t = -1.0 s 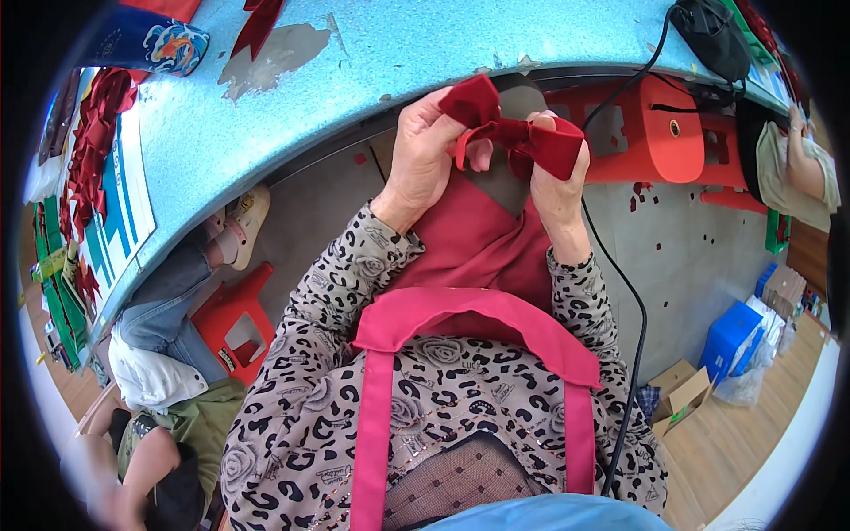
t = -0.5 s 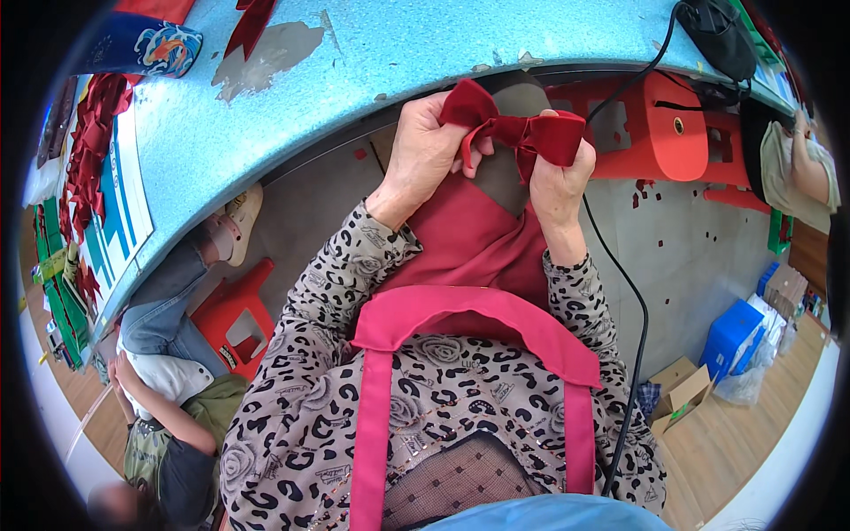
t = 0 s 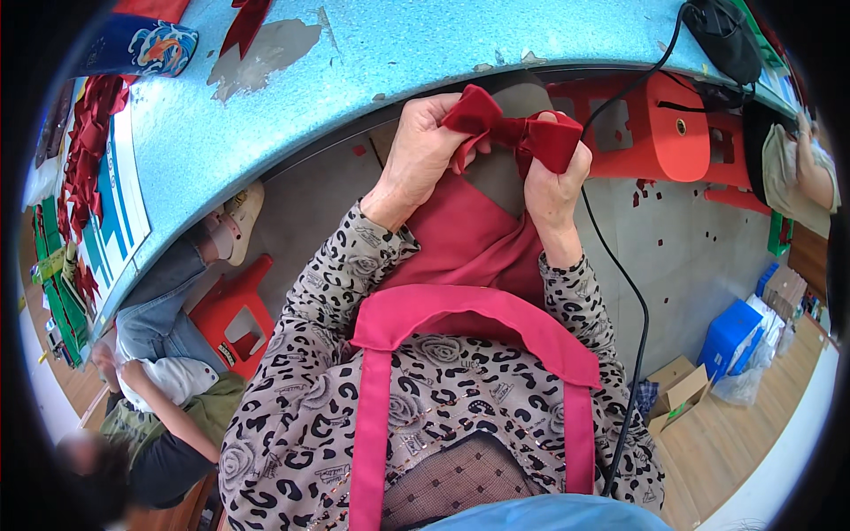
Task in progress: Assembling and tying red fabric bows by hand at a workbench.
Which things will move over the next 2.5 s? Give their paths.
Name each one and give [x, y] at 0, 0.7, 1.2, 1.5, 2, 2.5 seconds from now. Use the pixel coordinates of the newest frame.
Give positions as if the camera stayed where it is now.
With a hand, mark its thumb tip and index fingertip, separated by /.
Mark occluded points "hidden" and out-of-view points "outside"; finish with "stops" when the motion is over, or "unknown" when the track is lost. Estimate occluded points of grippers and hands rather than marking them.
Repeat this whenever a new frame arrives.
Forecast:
red velvet ribbon bow: [511, 130] [493, 139] [495, 151] [498, 151] [503, 147] [508, 145]
left hand: [480, 115]/[495, 112] [469, 130]/[477, 123] [477, 139]/[480, 130] [476, 143]/[479, 130] [479, 139]/[486, 128] [484, 133]/[492, 126]
right hand: [537, 120]/[530, 120] [527, 130]/[524, 127] [528, 144]/[523, 139] [530, 152]/[524, 145] [536, 151]/[528, 143] [536, 150]/[533, 144]

